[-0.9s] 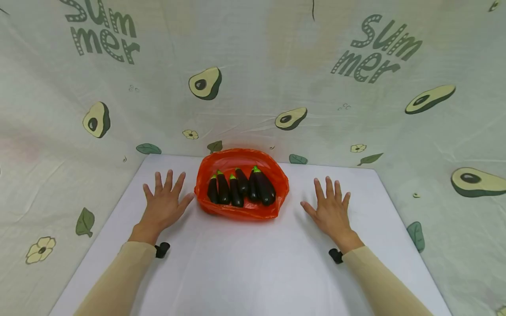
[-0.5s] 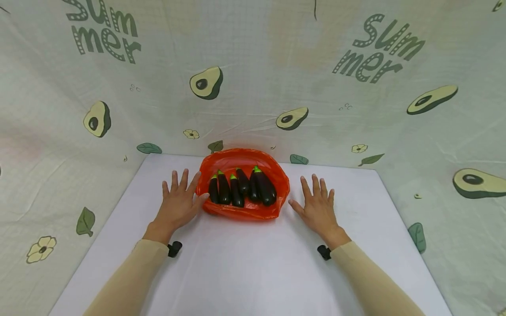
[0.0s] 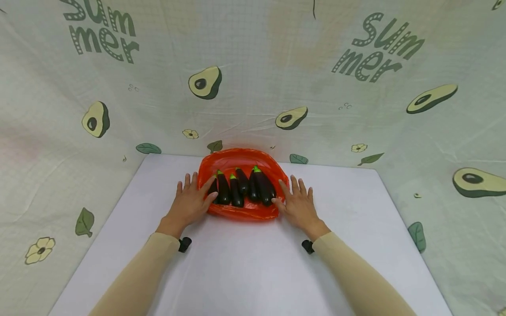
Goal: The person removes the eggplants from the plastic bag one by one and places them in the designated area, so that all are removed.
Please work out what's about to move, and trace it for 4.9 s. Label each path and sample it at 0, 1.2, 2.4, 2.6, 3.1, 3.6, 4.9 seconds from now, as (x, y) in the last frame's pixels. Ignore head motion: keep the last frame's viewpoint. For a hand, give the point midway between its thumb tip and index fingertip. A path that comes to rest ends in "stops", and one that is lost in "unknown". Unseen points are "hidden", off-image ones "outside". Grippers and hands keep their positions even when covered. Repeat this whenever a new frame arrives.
red plastic bag: (243, 184) (265, 193) stops
dark purple eggplant: (263, 186) (263, 186) (263, 186) (263, 186) (263, 186) (263, 186) (285, 194)
left hand: (213, 187) (228, 200) (226, 184) stops
right hand: (279, 192) (305, 206) (305, 206) unknown

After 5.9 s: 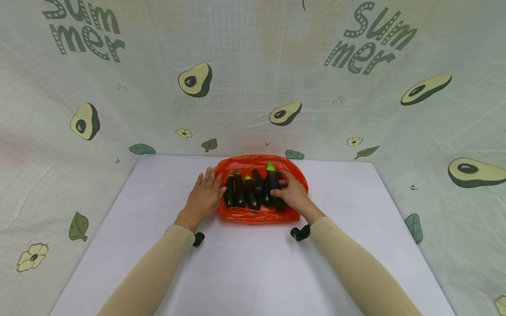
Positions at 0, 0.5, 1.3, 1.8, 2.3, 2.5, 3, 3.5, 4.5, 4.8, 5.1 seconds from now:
dark purple eggplant: (275, 187) (277, 184) (296, 179) (314, 173) (321, 177) (321, 179) (317, 184) (317, 185) (316, 188) stops
right hand: (276, 182) (279, 178) (301, 172) (320, 164) (326, 169) (325, 172) (322, 176) (320, 180) (317, 183) stops

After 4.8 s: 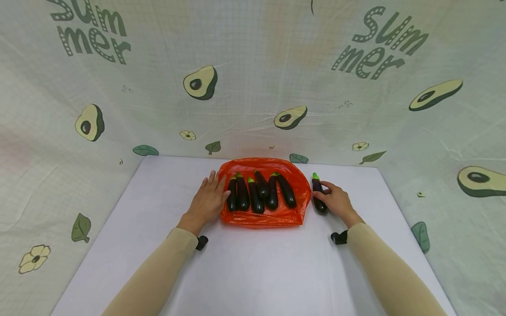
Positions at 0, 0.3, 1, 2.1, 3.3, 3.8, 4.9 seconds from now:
right hand: (320, 188) (320, 188) (321, 188) (317, 175) (288, 181) (287, 182) (285, 184)

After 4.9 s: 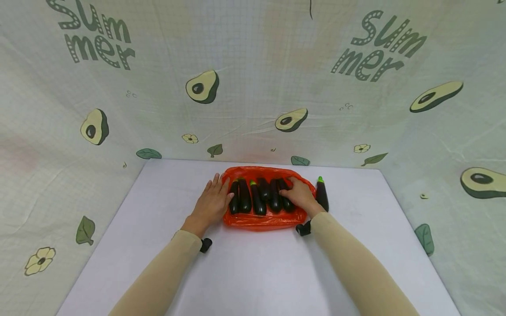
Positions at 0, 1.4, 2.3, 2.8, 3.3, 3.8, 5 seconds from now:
dark purple eggplant: (285, 195) (289, 190) (295, 189) (302, 189) (316, 185) (334, 185) (336, 197)
right hand: (286, 186) (291, 182) (298, 184) (306, 181) (321, 177) (339, 175) (339, 189)

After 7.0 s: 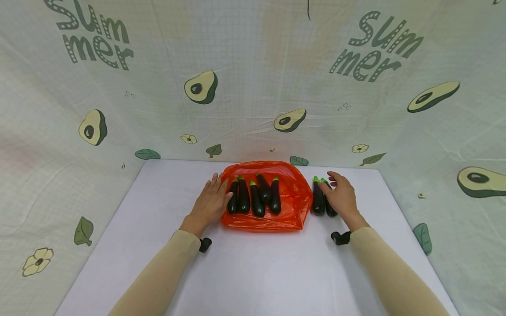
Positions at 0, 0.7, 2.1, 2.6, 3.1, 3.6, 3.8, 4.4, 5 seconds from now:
dark purple eggplant: (275, 196) (275, 196) (280, 197) (280, 197) (281, 194) (283, 192) (285, 193) (287, 193) (297, 191)
right hand: (328, 179) (284, 187) (281, 187) (280, 188) (281, 187) (286, 187) (287, 186) (290, 186) (302, 183)

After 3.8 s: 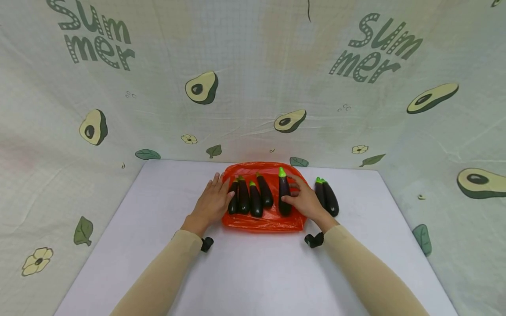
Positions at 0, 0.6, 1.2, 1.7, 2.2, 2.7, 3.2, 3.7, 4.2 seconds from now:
dark purple eggplant: (285, 193) (287, 193) (297, 191) (322, 186) (341, 187) (347, 191) (346, 196) (345, 198) (342, 199)
right hand: (287, 187) (290, 186) (302, 184) (329, 176) (347, 177) (352, 182) (351, 187) (348, 189) (346, 190)

